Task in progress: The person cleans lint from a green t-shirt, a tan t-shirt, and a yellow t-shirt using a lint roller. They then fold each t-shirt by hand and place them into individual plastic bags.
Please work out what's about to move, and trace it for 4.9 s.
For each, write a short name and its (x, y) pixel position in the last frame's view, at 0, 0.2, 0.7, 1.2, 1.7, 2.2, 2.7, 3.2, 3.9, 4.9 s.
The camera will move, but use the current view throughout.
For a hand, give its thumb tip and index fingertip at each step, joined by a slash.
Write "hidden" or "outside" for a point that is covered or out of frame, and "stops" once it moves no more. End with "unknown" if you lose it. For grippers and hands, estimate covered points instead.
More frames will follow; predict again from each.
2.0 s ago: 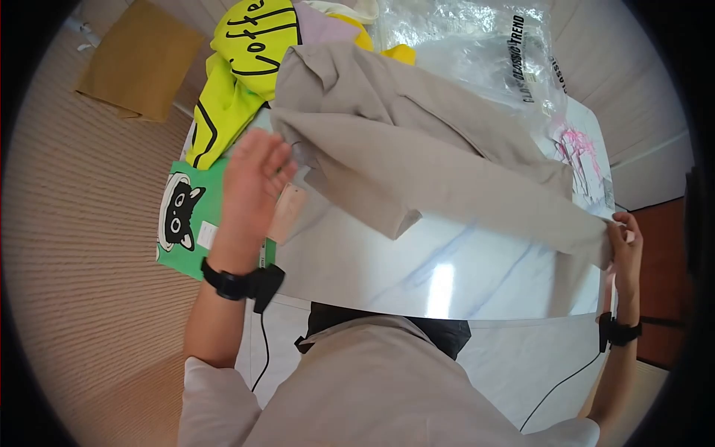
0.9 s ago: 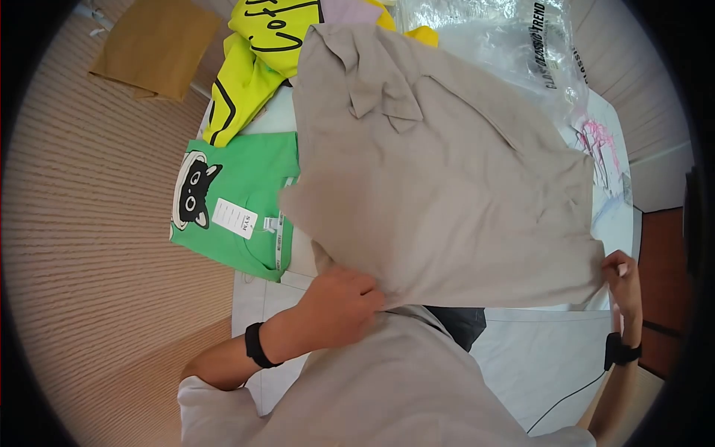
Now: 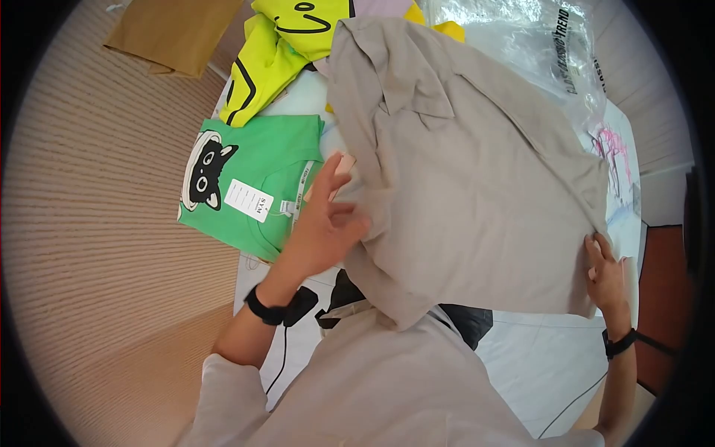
tan t-shirt: (469, 184) (466, 188) (455, 186) (458, 182) (462, 166) (463, 153) (456, 145) (462, 139) stops
pink lint roller: hidden hidden hidden hidden hidden hidden hidden hidden (340, 173) (376, 187)
left hand: (372, 221)/(340, 164) (385, 266)/(360, 196) (319, 285)/(310, 278) (343, 164)/(329, 151) (341, 98)/(333, 96) (372, 105)/(360, 90) (344, 192)/(391, 112) (382, 142)/(396, 103) (369, 136)/(397, 108) (373, 133)/(397, 110)
right hand: (599, 272)/(591, 241) (599, 273)/(590, 241) (598, 274)/(589, 240) (597, 274)/(591, 240) (602, 253)/(593, 217) (602, 217)/(593, 187) (602, 206)/(592, 178) (607, 177)/(598, 159) (418, 94)/(395, 101) (461, 147)/(440, 150)

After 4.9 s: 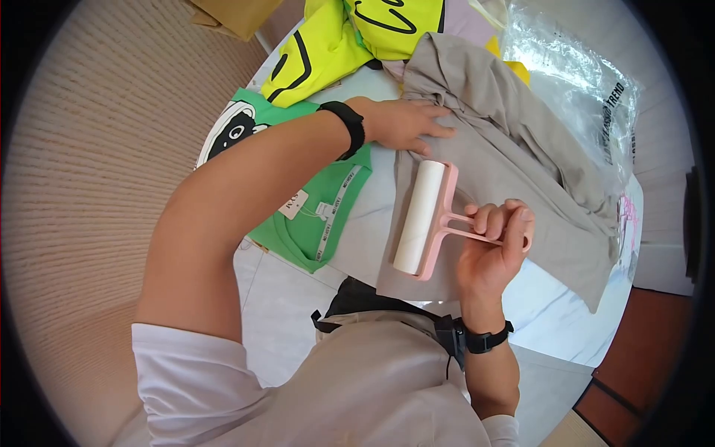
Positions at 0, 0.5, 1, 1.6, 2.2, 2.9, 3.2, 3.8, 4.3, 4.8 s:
pink lint roller: (436, 221) (448, 235) (446, 263) (492, 297) (496, 217) (410, 188) (431, 196) (477, 187) (470, 200) (578, 264)
left hand: (425, 152)/(453, 135) (431, 173)/(461, 150) (406, 187)/(461, 146) (394, 187)/(463, 146) (378, 308)/(419, 281) (366, 313)/(403, 291) (373, 309)/(403, 288) (388, 230)/(423, 153) (360, 220)/(402, 129) unknown
right hand: (524, 207)/(505, 203) (537, 221)/(518, 220) (539, 272)/(515, 269) (573, 303)/(557, 300) (589, 201)/(566, 207) (462, 140)/(449, 148) (496, 151)/(477, 151) (546, 148)/(529, 150) (522, 168)/(510, 171) (626, 255)/(616, 263)

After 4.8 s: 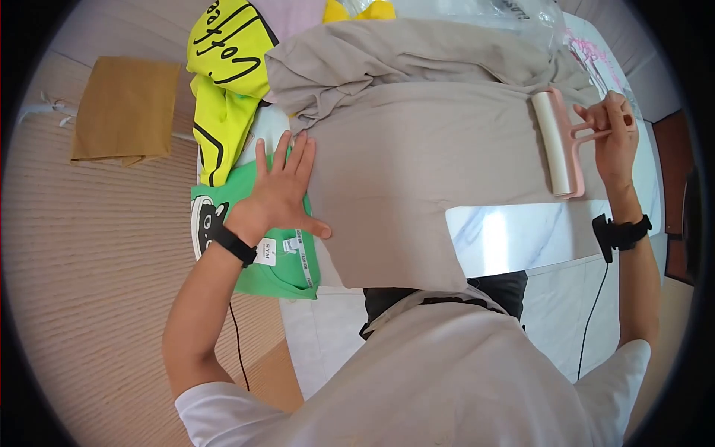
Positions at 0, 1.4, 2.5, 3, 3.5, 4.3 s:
tan t-shirt: (441, 123) (441, 123) (441, 123) (441, 123) (459, 145) (458, 155)
pink lint roller: (563, 142) (569, 162) (604, 200) (637, 206) (645, 213) (623, 184)
right hand: (605, 92)/(601, 110) (631, 124)/(626, 148) (659, 173)/(650, 188) unknown

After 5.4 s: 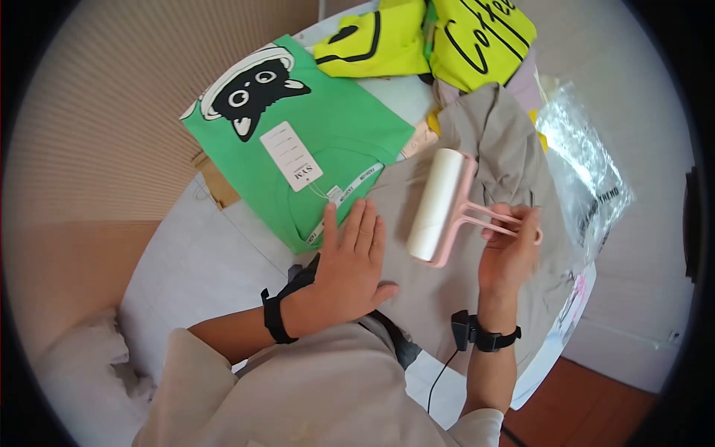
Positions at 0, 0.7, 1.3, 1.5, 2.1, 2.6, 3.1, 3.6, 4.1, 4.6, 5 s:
tan t-shirt: (464, 274) (453, 212) (451, 207) (461, 253) stops
pink lint roller: (451, 210) (470, 247) (472, 244) (460, 218) (483, 249) (470, 238) (521, 283) (524, 320) (524, 323) (537, 358) (527, 355)
left hand: (394, 289)/(378, 224) (410, 162)/(399, 152) (416, 158)/(415, 139) (380, 212)/(409, 165) (365, 225)/(408, 146) (366, 227)/(411, 148) (411, 273)/(470, 204) (413, 282)/(478, 222) unknown
right hand: (535, 205)/(508, 209) (543, 259)/(521, 257) (543, 258)/(522, 255) (539, 227)/(517, 225) (547, 259)/(531, 259) (529, 247)/(516, 248) (565, 303)/(554, 301) (561, 334)/(552, 334) (564, 333)/(553, 332) (570, 368)/(560, 369) (560, 366)/(551, 366)

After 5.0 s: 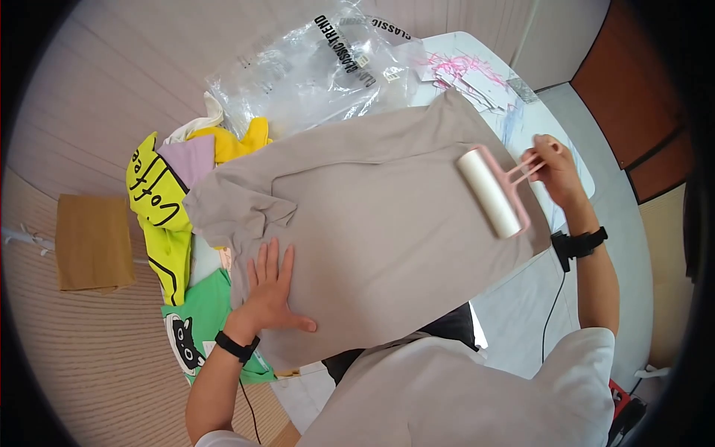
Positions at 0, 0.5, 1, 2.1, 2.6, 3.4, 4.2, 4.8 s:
tan t-shirt: (363, 229) (363, 229) (363, 229) (371, 242) (376, 245) (356, 240) (282, 311) (282, 311)
pink lint roller: (499, 188) (548, 162) (541, 174) (519, 217) (518, 217) (517, 221) (251, 309) (249, 241)
left hand: (312, 329)/(286, 247) (312, 329)/(286, 247) (313, 329)/(287, 248) (341, 303)/(307, 257) (272, 235)/(270, 235) (236, 174)/(205, 148) (302, 351)/(292, 349) (300, 356)/(279, 345)
right hand: (537, 136)/(534, 150) (586, 120)/(581, 133) (580, 131)/(576, 146) (563, 177)/(551, 191) (565, 179)/(553, 192) (565, 180)/(552, 192) (223, 217)/(250, 255) (195, 185)/(218, 196)

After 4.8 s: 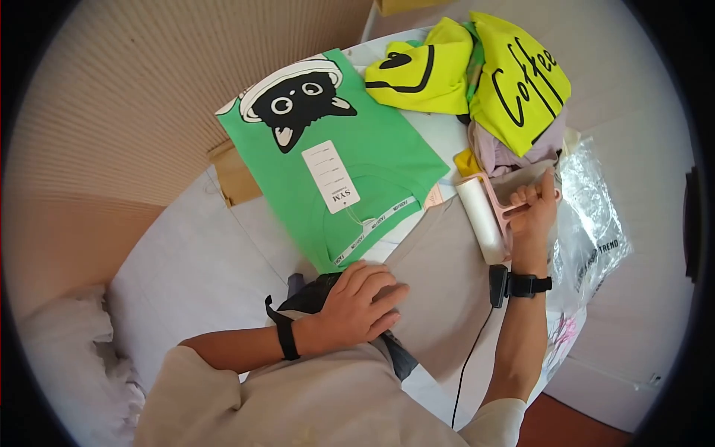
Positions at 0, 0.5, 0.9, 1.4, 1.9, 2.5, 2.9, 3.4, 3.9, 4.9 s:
tan t-shirt: (447, 285) (447, 285) (469, 303) (458, 297) (452, 313) (463, 306) (463, 306) (455, 337) (470, 334) (467, 316)
pink lint roller: (489, 217) (490, 220) (504, 246) (485, 245) (476, 265) (526, 238) (523, 350) (530, 427) (503, 439) (497, 376)
left hand: (397, 315)/(406, 290) (390, 328)/(400, 300) (433, 296)/(456, 253) (403, 339)/(434, 299) (418, 333)/(438, 296) (440, 323)/(466, 269) (478, 297)/(501, 279) (513, 352)/(521, 347) (562, 340)/(561, 338) (426, 354)/(463, 333)
right hand: (551, 167)/(542, 197) (556, 170)/(545, 202) (584, 207)/(565, 240) (550, 191)/(538, 217) (542, 209)/(527, 234) (593, 216)/(573, 231) (584, 337)/(565, 350) (567, 440)/(547, 446) outside (556, 370)/(542, 376)

